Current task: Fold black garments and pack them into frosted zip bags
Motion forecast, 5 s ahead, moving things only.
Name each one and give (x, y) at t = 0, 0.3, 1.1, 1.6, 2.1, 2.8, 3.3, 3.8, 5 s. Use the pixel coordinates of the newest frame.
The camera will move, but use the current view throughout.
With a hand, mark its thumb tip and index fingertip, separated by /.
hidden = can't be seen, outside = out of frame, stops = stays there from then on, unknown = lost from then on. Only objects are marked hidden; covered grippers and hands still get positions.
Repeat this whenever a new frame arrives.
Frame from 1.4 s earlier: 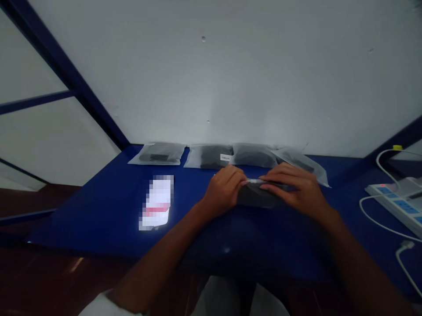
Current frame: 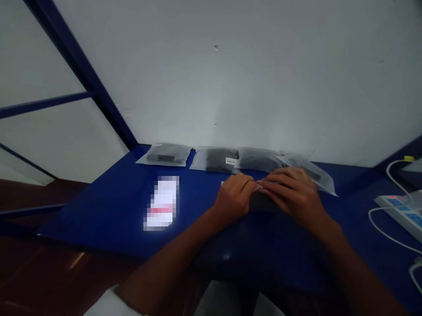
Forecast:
frosted zip bag with round logo and black garment inside: (259, 198) (261, 200) (255, 190) (181, 152) (176, 157) stops
frosted zip bag with white label: (259, 160) (259, 160) (259, 160) (259, 160) (257, 161) (264, 164) (261, 171) stops
black garment: (258, 161) (258, 161) (258, 161) (258, 161) (256, 162) (266, 165) (262, 172) (262, 172) (256, 170)
left hand: (256, 188)/(256, 191) (252, 188)/(254, 193) (240, 198)/(250, 178) (189, 160)/(192, 144) (210, 173)/(215, 159) (236, 180)/(238, 171) (169, 207)/(173, 185) (164, 206)/(170, 187) (259, 182)/(251, 164)
right hand: (264, 190)/(258, 187) (269, 189)/(267, 191) (269, 192)/(260, 183) (274, 178)/(278, 160) (265, 175)/(263, 149) (267, 171)/(267, 155) (266, 177)/(263, 160) (266, 178)/(263, 161) (275, 178)/(283, 154)

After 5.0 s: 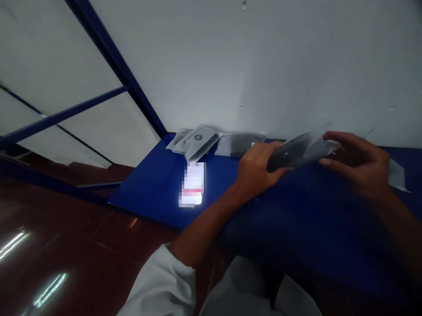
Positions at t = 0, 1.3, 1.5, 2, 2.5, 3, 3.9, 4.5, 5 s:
frosted zip bag with white label: (300, 150) (278, 161) (279, 160) (279, 160) (284, 158) (295, 164) (275, 159) (269, 161) (273, 160)
black garment: (293, 153) (279, 163) (280, 163) (280, 163) (286, 161) (297, 165) (278, 163) (272, 171) (271, 173)
smartphone with lit screen: (193, 185) (194, 184) (194, 177) stops
left hand: (293, 167)/(285, 147) (202, 196)/(184, 187) (199, 190)/(184, 182) (235, 179)/(227, 163) (252, 160)/(253, 160) (263, 178)/(272, 179) (253, 169)/(254, 162) (251, 168)/(249, 172) (254, 169)/(254, 174)
right hand: (315, 162)/(329, 134) (314, 158)/(315, 156) (314, 159)/(315, 157) (315, 159)/(315, 158) (321, 157)/(315, 155) (273, 179)/(267, 180) (307, 165)/(307, 162) (295, 166)/(297, 164) (279, 187)/(268, 167)

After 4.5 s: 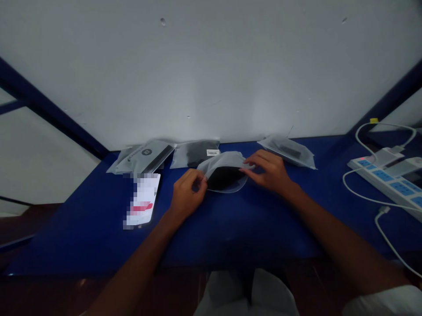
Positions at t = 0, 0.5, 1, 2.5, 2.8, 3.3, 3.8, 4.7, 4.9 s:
frosted zip bag with white label: (223, 168) (226, 166) (223, 171) (216, 167) (193, 166) (194, 165) (182, 170) stops
black garment: (225, 177) (224, 180) (230, 182) (263, 153) (273, 143) (251, 177) (255, 180) (239, 188) (239, 188)
left hand: (205, 178)/(205, 183) (208, 180)/(209, 184) (215, 188)/(218, 190) (188, 166)/(187, 170) (169, 163)/(169, 165) (212, 174)/(212, 170) (243, 193)/(243, 184) (198, 177)/(190, 175) (197, 191)/(192, 180)
right hand: (242, 169)/(244, 167) (234, 190)/(219, 175) (236, 187)/(218, 175) (270, 143)/(264, 148) (282, 137)/(282, 138) (255, 188)/(249, 177) (255, 184)/(250, 171) (271, 177)/(275, 171) (273, 184)/(271, 171)

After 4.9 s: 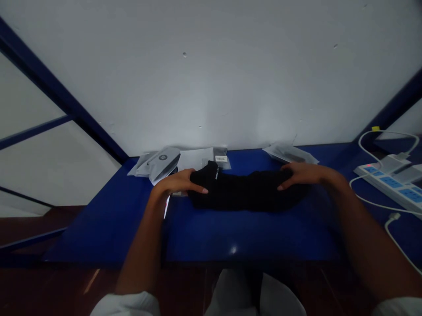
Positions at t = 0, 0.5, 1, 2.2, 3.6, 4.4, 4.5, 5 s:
frosted zip bag with white label: (194, 162) (194, 162) (194, 162) (194, 162) (236, 162) (227, 162) (227, 161) (228, 165)
black garment: (245, 190) (263, 189) (252, 188) (245, 178) (232, 206) (238, 196) (238, 196) (243, 190)
left hand: (207, 192)/(202, 182) (248, 207)/(251, 183) (248, 207)/(258, 203) (236, 174)/(223, 161) (220, 172)/(229, 160) (234, 190)/(244, 168) (233, 189)/(242, 166) (229, 181)/(249, 172)
right hand: (278, 188)/(277, 176) (277, 186)/(274, 178) (258, 166)/(250, 167) (243, 177)/(239, 169) (239, 214)/(230, 214) (242, 191)/(234, 191) (242, 188)/(233, 188) (243, 173)/(239, 172)

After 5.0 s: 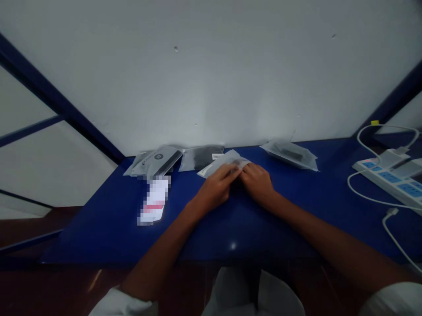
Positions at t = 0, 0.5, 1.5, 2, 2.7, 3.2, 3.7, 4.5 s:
frosted zip bag with white label: (224, 163) (217, 162) (208, 176) (201, 178) (250, 147) (246, 156) (247, 158) (255, 148)
black garment: (240, 188) (241, 186) (238, 194) (236, 198) (247, 160) (243, 161) (248, 162) (254, 157)
left hand: (225, 180)/(245, 170) (225, 176)/(240, 162) (236, 177)/(234, 175) (230, 181)/(228, 187) (227, 166)/(224, 172) (243, 175)/(238, 189) (232, 168)/(230, 171) (239, 171)/(237, 176)
right hand: (240, 171)/(236, 169) (239, 185)/(228, 177) (223, 205)/(218, 205) (221, 215)/(212, 215) (251, 169)/(237, 158) (242, 170)/(246, 147) (245, 172)/(245, 156) (255, 165)/(249, 154)

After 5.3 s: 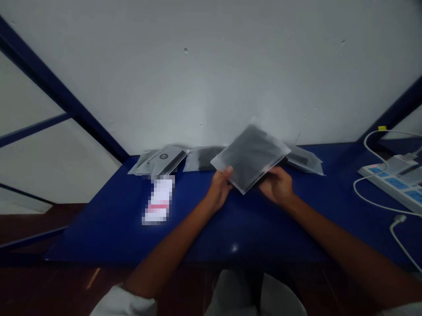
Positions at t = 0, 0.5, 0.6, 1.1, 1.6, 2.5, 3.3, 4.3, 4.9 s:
frosted zip bag with white label: (251, 155) (241, 172) (237, 173) (244, 180) (236, 179) (255, 223) (251, 218) (258, 214) (248, 206)
black garment: (253, 158) (248, 174) (245, 175) (243, 182) (237, 180) (255, 221) (251, 218) (256, 216) (247, 206)
left hand: (236, 169)/(237, 165) (212, 175)/(221, 161) (227, 186)/(225, 164) (253, 191)/(240, 170) (244, 184)/(233, 169) (238, 173)/(237, 178) (236, 176)/(235, 181) (233, 171)/(233, 176) (224, 168)/(224, 173)
right hand: (263, 165)/(250, 157) (260, 170)/(258, 170) (256, 174)/(256, 172) (248, 179)/(251, 181) (245, 189)/(242, 183) (242, 187)/(245, 194) (241, 184)/(248, 187) (242, 194)/(243, 186) (257, 189)/(247, 179)

